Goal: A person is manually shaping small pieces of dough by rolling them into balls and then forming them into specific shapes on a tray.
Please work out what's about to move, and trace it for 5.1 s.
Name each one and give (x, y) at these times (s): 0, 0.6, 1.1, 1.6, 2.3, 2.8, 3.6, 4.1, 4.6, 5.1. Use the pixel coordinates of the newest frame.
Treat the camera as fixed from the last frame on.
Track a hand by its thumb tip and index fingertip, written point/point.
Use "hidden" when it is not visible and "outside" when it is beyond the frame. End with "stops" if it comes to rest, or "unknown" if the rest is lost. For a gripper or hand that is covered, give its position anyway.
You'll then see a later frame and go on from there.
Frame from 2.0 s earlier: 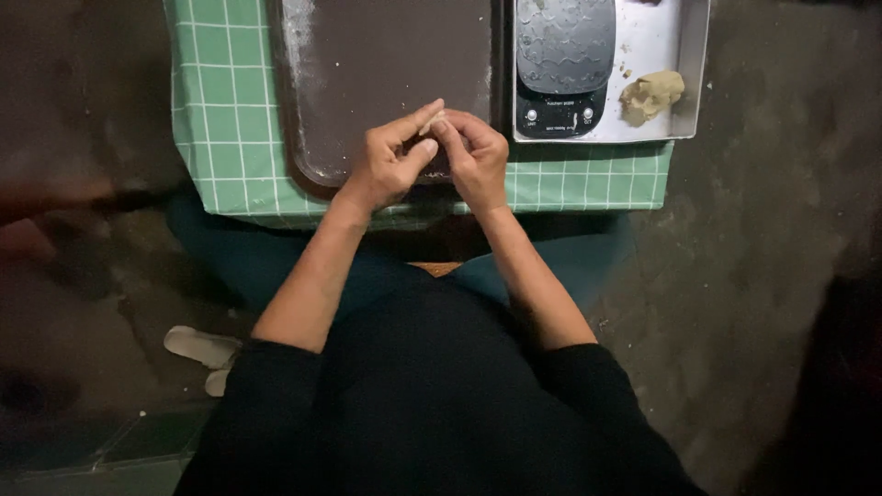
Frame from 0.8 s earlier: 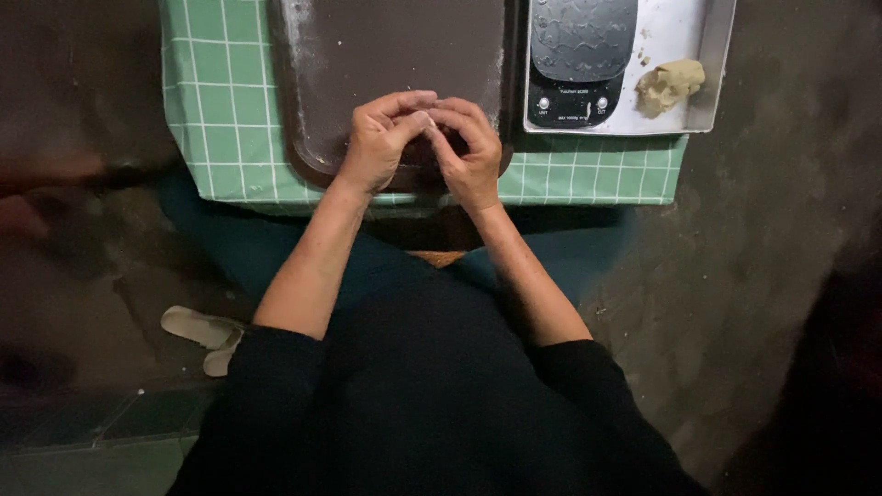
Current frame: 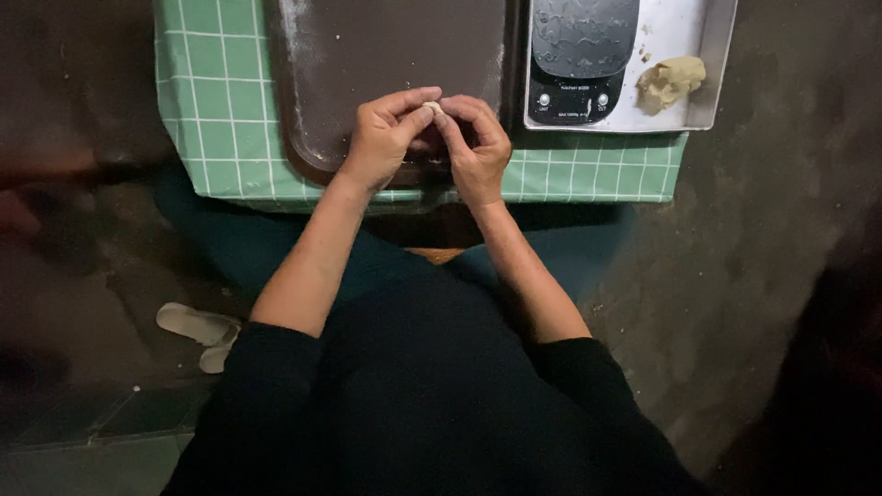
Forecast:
small pale dough piece: (433, 109) (426, 117) (422, 116) (418, 118) (434, 110) (428, 114) (439, 115) (426, 114) (431, 119) (439, 115)
left hand: (431, 112)/(438, 91) (426, 113)/(436, 99) (424, 112)/(437, 98) (422, 112)/(438, 98) (431, 117)/(438, 88) (425, 106)/(435, 99) (435, 115)/(446, 117) (427, 109)/(431, 127) (428, 111)/(436, 119) (434, 109)/(441, 104)
right hand: (439, 113)/(441, 109) (438, 126)/(451, 93) (439, 129)/(448, 96) (439, 133)/(448, 96) (440, 121)/(438, 108) (430, 125)/(435, 108) (449, 120)/(442, 103) (437, 126)/(434, 102) (440, 126)/(438, 102) (436, 124)/(443, 102)

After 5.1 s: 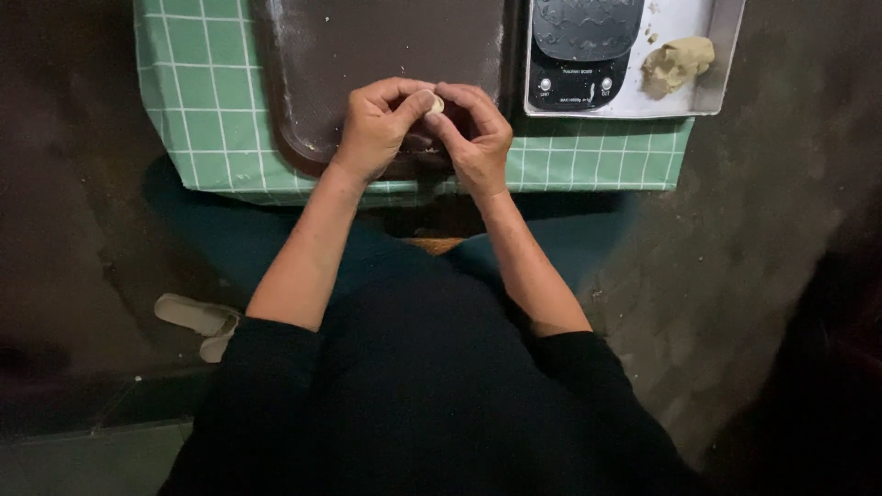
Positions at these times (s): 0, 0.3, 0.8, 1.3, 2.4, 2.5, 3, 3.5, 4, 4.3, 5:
small pale dough piece: (436, 103) (431, 101) (425, 99) (409, 97) (407, 96) (411, 94) (432, 99) (428, 102) (427, 106) (428, 100) (423, 98)
left hand: (429, 96)/(438, 91) (430, 104)/(436, 92) (432, 105)/(435, 80) (412, 94)/(429, 83) (406, 88)/(414, 62) (409, 89)/(419, 58) (429, 99)/(434, 94) (430, 102)/(440, 93) (426, 100)/(435, 92) (428, 110)/(437, 82) (432, 105)/(439, 87)

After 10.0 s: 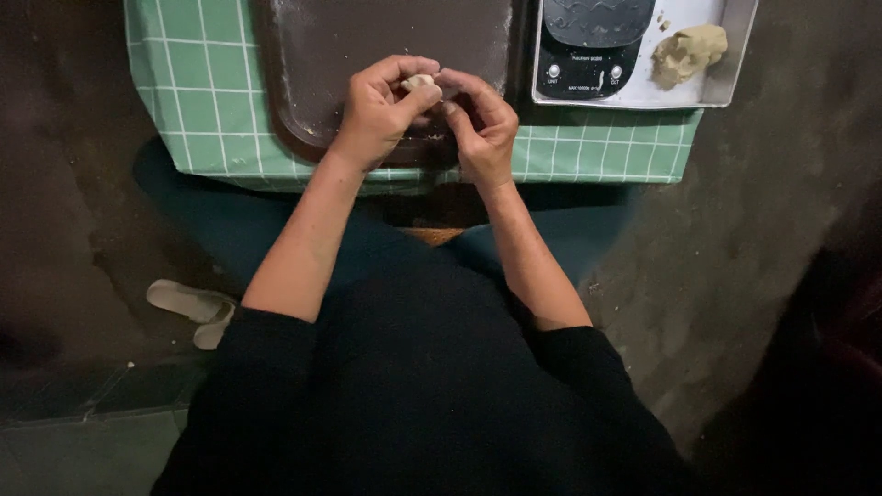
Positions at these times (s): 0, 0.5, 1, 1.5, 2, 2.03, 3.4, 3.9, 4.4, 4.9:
right hand: (449, 104)/(443, 77) (450, 101)/(456, 65) (449, 104)/(452, 73) (447, 107)/(450, 72) (448, 107)/(448, 74) (447, 107)/(448, 73) (445, 108)/(446, 74) (450, 106)/(457, 64) (445, 111)/(446, 72) (445, 110)/(448, 67)

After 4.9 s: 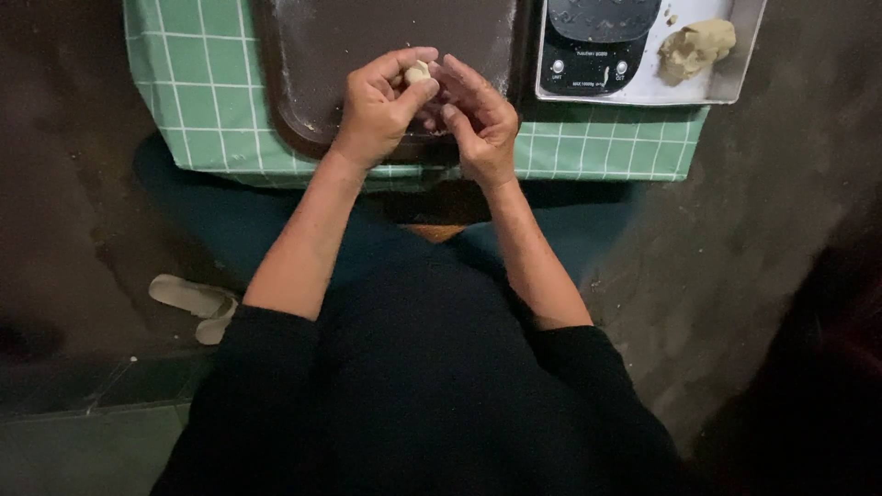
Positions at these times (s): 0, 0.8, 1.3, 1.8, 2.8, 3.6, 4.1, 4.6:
small pale dough piece: (416, 74) (416, 79) (415, 80) (419, 78) (425, 81) (419, 88) (430, 73) (436, 82)
left hand: (433, 84)/(436, 56) (419, 66)/(435, 66) (422, 77)/(438, 56) (420, 82)/(438, 53) (424, 79)/(440, 54) (425, 84)/(438, 73) (432, 88)/(441, 52) (437, 98)/(442, 40)

